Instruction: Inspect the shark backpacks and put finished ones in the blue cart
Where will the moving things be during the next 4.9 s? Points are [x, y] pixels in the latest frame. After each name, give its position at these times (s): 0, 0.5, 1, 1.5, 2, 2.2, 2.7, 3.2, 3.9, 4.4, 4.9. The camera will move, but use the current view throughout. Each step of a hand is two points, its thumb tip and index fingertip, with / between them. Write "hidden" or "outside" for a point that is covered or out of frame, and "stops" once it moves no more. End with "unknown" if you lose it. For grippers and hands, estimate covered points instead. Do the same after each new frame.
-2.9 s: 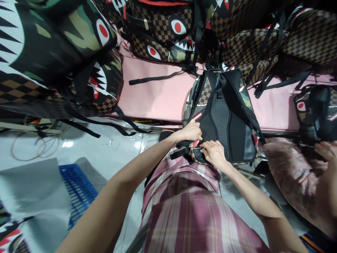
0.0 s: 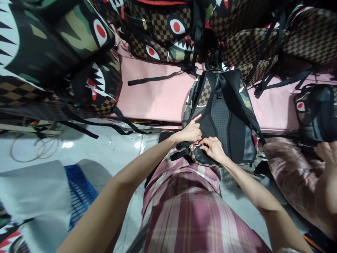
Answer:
camo and checkered shark backpack: [221, 117] [221, 118] [230, 122] [230, 123] [230, 124] [231, 122] [227, 120] [228, 120] [199, 130] [200, 127] [201, 128]
small black thread snips: [200, 145] [207, 144] [219, 163] [229, 180] [219, 168] [237, 180] [217, 167] [214, 176] [238, 151] [244, 151] [249, 154]
left hand: [200, 137]/[196, 140] [200, 137]/[196, 140] [221, 151]/[214, 151] [221, 153]/[214, 152] [222, 151]/[214, 151] [221, 144]/[213, 144] [216, 146]/[209, 146] [214, 145]/[207, 148] [168, 148]/[167, 147] [171, 150]/[168, 148] [163, 146]/[161, 138]
right hand: [198, 147]/[199, 145] [202, 148]/[203, 141] [217, 162]/[213, 160] [224, 180]/[224, 183] [221, 169]/[218, 169] [231, 180]/[232, 188] [223, 168]/[216, 163] [212, 174]/[210, 175] [234, 153]/[239, 148] [240, 151]/[238, 145] [249, 153]/[244, 150]

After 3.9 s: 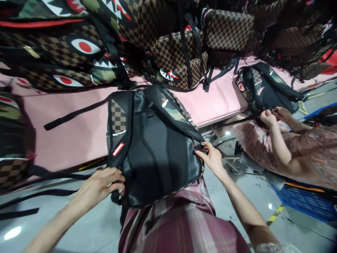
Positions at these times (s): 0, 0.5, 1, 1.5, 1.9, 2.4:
camo and checkered shark backpack: [154, 146] [154, 142] [156, 143] [153, 154] [159, 151] [155, 151]
small black thread snips: [201, 149] [207, 146] [213, 146] [204, 148] [181, 163] [173, 164]
left hand: [123, 183]/[124, 181] [125, 185]/[126, 182] [113, 185]/[111, 175] [115, 176]/[123, 176] [156, 167]/[159, 172] [173, 108]/[169, 107]
right hand: [198, 153]/[202, 145] [202, 148]/[201, 142] [212, 146]/[209, 144] [190, 149]/[189, 139] [176, 162]/[177, 151] [171, 167]/[173, 153]

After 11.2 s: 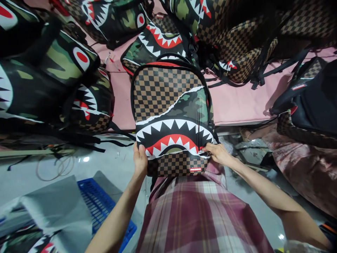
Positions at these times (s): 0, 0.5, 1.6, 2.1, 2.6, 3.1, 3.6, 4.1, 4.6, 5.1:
camo and checkered shark backpack: [173, 121] [176, 120] [178, 129] [177, 130] [177, 134] [178, 130] [180, 125] [182, 130] [172, 137] [189, 142]
small black thread snips: [206, 150] [211, 156] [228, 107] stops
left hand: [142, 145]/[140, 139] [195, 135]/[192, 130] [188, 137]/[188, 127] [199, 142]/[204, 133] [173, 120]/[175, 113] [196, 176]/[203, 174] [191, 170]/[199, 167] [147, 107]/[149, 108] [138, 113]/[140, 113] [147, 120]/[150, 122]
right hand: [211, 151]/[202, 151] [214, 156]/[206, 151] [204, 134]/[198, 128] unknown

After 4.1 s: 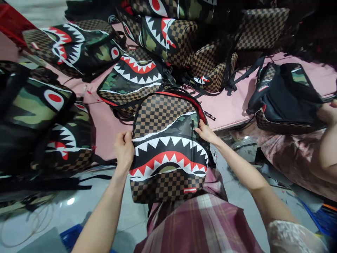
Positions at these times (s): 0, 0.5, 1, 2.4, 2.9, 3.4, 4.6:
camo and checkered shark backpack: [168, 148] [159, 157] [177, 159] [180, 150] [178, 145] [177, 143] [175, 150]
left hand: [129, 133]/[132, 133] [121, 140]/[124, 139] [129, 148]/[134, 147] [138, 115]/[135, 108] [148, 176]/[158, 181] [178, 191]/[186, 180] [187, 200]/[195, 189]
right hand: [196, 128]/[197, 122] [185, 143]/[194, 146] [199, 125]/[202, 128] [194, 109]/[196, 109] [213, 151]/[218, 158] [209, 158]/[205, 152] [191, 175]/[191, 160]

